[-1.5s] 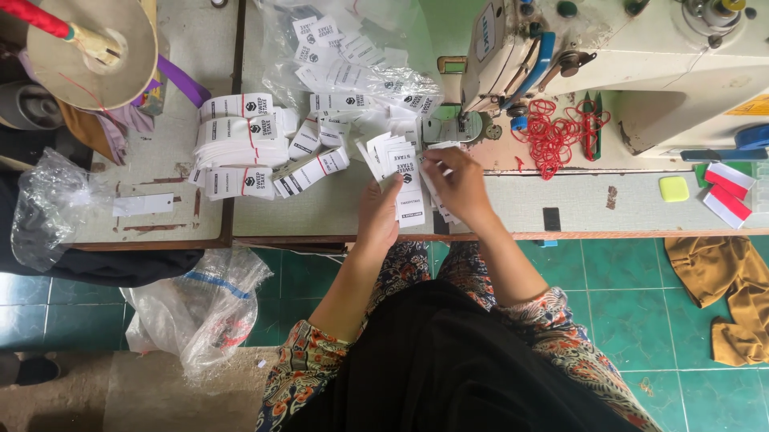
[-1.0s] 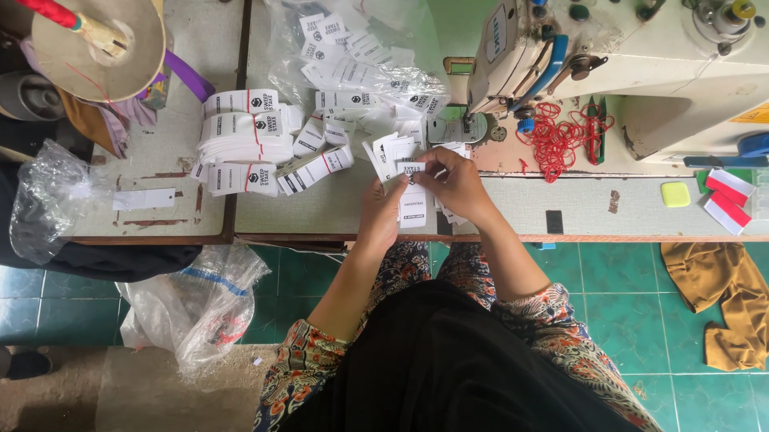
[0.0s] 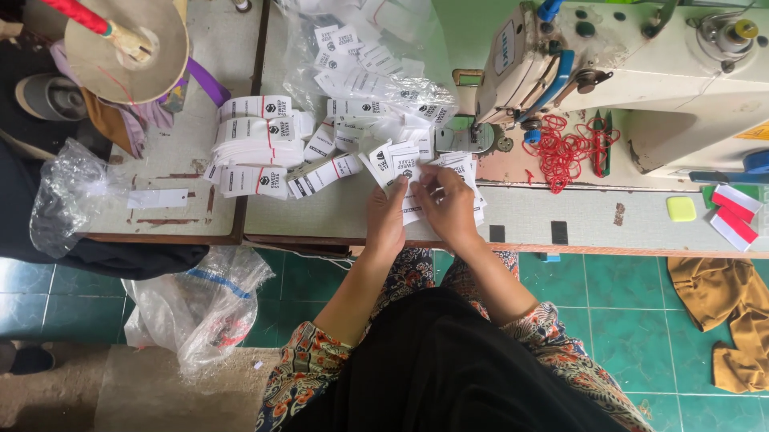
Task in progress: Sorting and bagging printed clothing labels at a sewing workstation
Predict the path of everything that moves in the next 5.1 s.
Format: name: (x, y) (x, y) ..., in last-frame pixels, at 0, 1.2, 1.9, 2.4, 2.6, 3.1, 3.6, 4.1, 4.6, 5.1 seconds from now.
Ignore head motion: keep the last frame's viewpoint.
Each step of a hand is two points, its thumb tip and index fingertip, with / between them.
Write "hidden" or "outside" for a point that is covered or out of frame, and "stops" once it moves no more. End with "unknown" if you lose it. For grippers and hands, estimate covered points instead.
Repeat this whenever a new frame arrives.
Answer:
white printed label: (407, 181) (423, 183) (423, 182) (425, 185) (429, 187) (456, 187) hidden hidden hidden hidden
white printed label: hidden hidden hidden hidden hidden hidden hidden (417, 185) (434, 189) hidden
left hand: (404, 170)/(405, 172) (416, 177)/(419, 172) (412, 180)/(409, 167) (411, 183)/(410, 171) (417, 180)/(414, 173) (400, 175)/(413, 170) (412, 175)/(421, 177) (408, 177)/(419, 177) (408, 180)/(419, 180) (411, 174)/(423, 175)
right hand: (417, 184)/(422, 168) (427, 175)/(423, 174) (426, 178)/(421, 169) (424, 179)/(419, 166) (427, 184)/(426, 166) (457, 178)/(461, 159) (424, 182)/(430, 169) (428, 181)/(431, 174) (442, 178)/(444, 163) (427, 181)/(429, 169)

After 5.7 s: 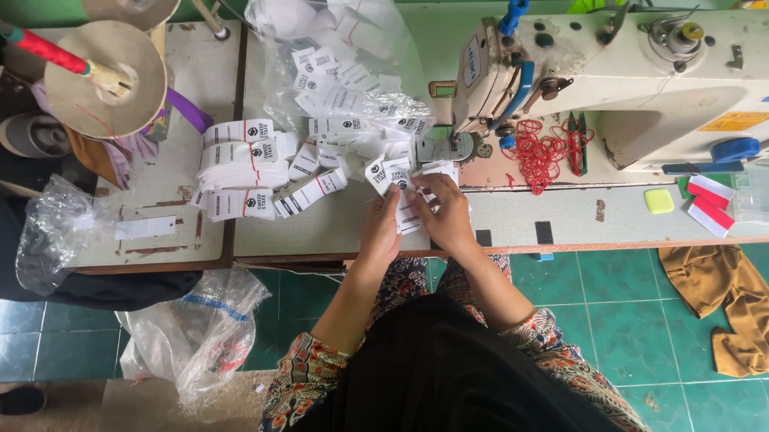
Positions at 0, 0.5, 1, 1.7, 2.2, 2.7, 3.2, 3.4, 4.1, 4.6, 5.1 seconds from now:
handful of white printed labels: (395, 187) (387, 189) (391, 192) (390, 193) (394, 192) (384, 197) (387, 191) (389, 192) (380, 196) stops
white printed label: (404, 194) (447, 183) hidden hidden hidden hidden hidden hidden hidden hidden hidden
white printed label: hidden hidden (402, 194) (408, 205) (440, 194) hidden hidden hidden hidden hidden hidden
white printed label: hidden hidden hidden hidden (401, 194) (396, 203) (448, 201) (446, 204) hidden hidden hidden
white printed label: hidden hidden hidden hidden hidden hidden (396, 194) (398, 196) (393, 199) (447, 196) (446, 194)
left hand: (397, 180)/(408, 183) (387, 182)/(396, 178) (392, 183)/(398, 184) (396, 191)/(404, 191) (395, 188)/(401, 185) (384, 189)/(391, 184) (387, 192)/(395, 191) (388, 191)/(396, 192) (384, 192)/(390, 195) (385, 190)/(392, 191) (376, 185)/(386, 188)
right hand: (411, 193)/(414, 182) (449, 174)/(449, 167) (411, 185)/(414, 167) (415, 187)/(416, 183) (431, 175)/(432, 159) (401, 190)/(398, 183) (451, 179)/(445, 169) (423, 173)/(422, 158) (401, 188)/(398, 179) (451, 187)/(449, 166) (395, 215)/(415, 185)

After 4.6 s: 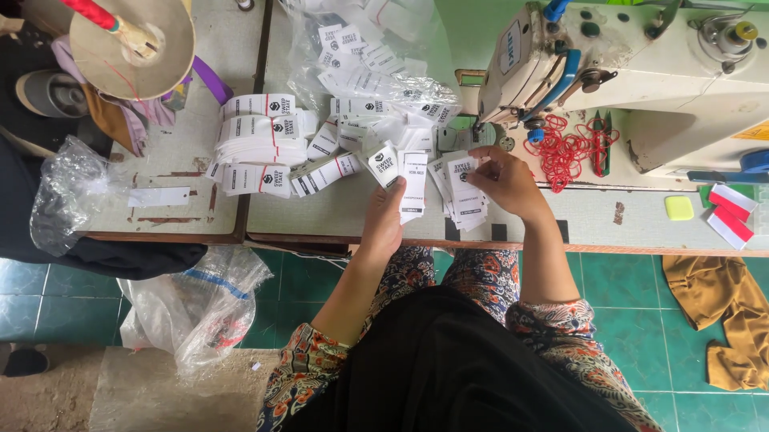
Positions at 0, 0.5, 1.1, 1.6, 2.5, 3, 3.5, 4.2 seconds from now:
handful of white printed labels: (402, 179) (397, 179) (401, 178) (390, 178) (387, 184) (392, 182) (403, 183) (412, 191)
white printed label: hidden (408, 181) (462, 185) hidden hidden hidden hidden hidden
white printed label: hidden hidden (412, 182) (415, 184) (417, 183) (421, 182) (462, 186) hidden
left hand: (403, 175)/(410, 178) (395, 170)/(404, 175) (401, 176)/(406, 173) (405, 179)/(405, 173) (404, 182)/(404, 174) (410, 182)/(410, 174) (422, 186)/(422, 175) (429, 192)/(427, 186)
right hand: (471, 178)/(470, 156) (412, 201)/(434, 173) (458, 178)/(470, 156) (424, 175)/(428, 162) (419, 170)/(417, 161) (424, 169)/(421, 160) (467, 171)/(470, 159) (469, 146)/(462, 139)

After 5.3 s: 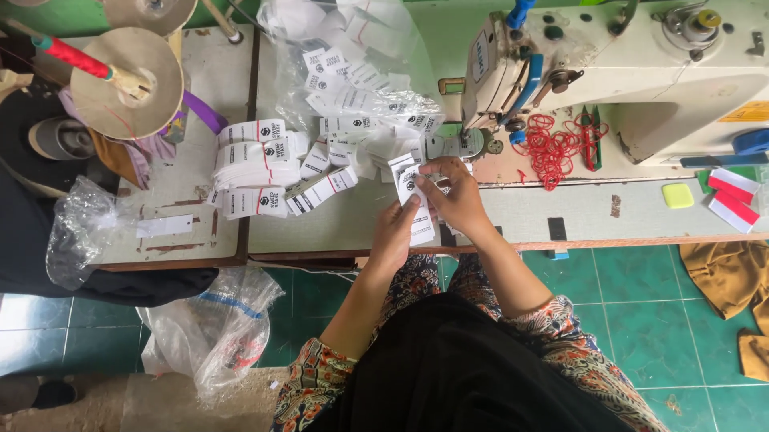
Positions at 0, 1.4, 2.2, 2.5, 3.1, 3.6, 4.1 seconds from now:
white printed label: (413, 197) (448, 186) hidden hidden hidden hidden hidden
white printed label: hidden (405, 191) (470, 190) (456, 195) hidden hidden hidden
white printed label: hidden hidden hidden hidden (412, 192) (421, 201) (461, 171)
left hand: (419, 196)/(428, 200) (414, 186)/(423, 185) (403, 187)/(418, 182) (409, 188)/(420, 182) (419, 189)/(428, 196) (429, 197)/(436, 202) (418, 194)/(427, 198)
right hand: (417, 182)/(420, 172) (431, 177)/(437, 161) (474, 185)/(470, 164) (451, 183)/(450, 166) (422, 183)/(425, 155) (425, 187)/(426, 167) (470, 160)/(472, 157)

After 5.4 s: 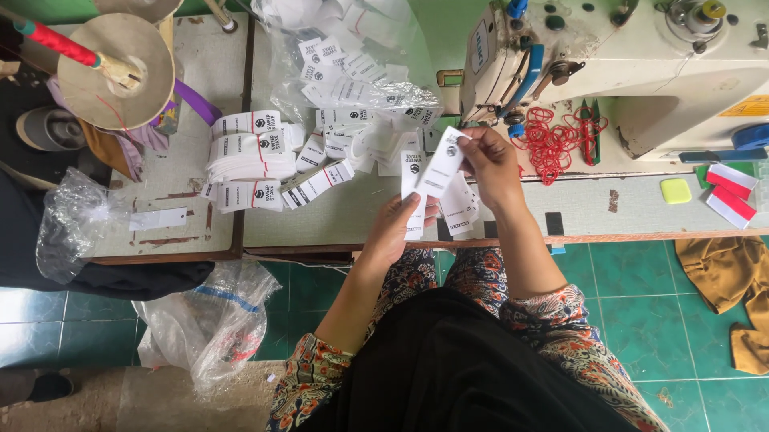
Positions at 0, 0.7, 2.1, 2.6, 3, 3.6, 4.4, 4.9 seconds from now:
stack of white printed labels: (458, 202) (458, 202) (458, 202) (442, 182) (436, 171) (450, 171) stops
handful of white printed labels: hidden hidden hidden hidden hidden hidden (377, 137) (397, 109)
white printed label: (441, 163) (453, 195) hidden hidden hidden hidden hidden hidden
white printed label: hidden (404, 190) (457, 197) (448, 186) hidden hidden hidden hidden
left hand: (418, 193)/(427, 191) (410, 188)/(420, 183) (399, 184)/(405, 175) (431, 184)/(413, 174) (425, 181)/(411, 169) (397, 150)/(380, 133) (387, 138)/(381, 130) (380, 131)/(374, 135)
right hand: (458, 141)/(458, 138) (450, 161)/(453, 150) (460, 185)/(464, 159) (431, 202)/(452, 162) (442, 194)/(441, 158) (444, 193)/(443, 164) (437, 195)/(435, 170) (430, 189)/(430, 164)

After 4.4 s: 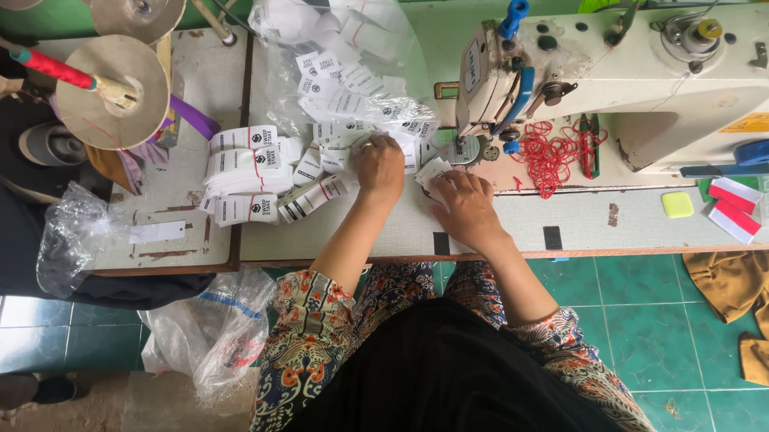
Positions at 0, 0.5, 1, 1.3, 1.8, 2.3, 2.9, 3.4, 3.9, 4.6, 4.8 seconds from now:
handful of white printed labels: (375, 150) (394, 124) (397, 191) (398, 213) (396, 212) (389, 201) (381, 187) (384, 185) (385, 196) (396, 207) (402, 205)
left hand: (386, 151)/(379, 143) (377, 146)/(371, 150) (387, 213)/(391, 207) (378, 224)/(389, 203) (362, 185)/(357, 162) (371, 206)/(370, 185) (369, 208)/(369, 191) (354, 178)/(369, 168) (392, 178)/(400, 186) (399, 192)/(410, 184) (408, 194)/(417, 187)
right hand: (436, 208)/(433, 183) (427, 204)/(428, 178) (400, 185)/(403, 156) (397, 219)/(389, 155) (394, 216)/(396, 187) (383, 219)/(400, 190) (396, 202)/(395, 179) (383, 181)/(381, 171) (403, 199)/(400, 181) (467, 188)/(466, 179) (432, 185)/(427, 172)

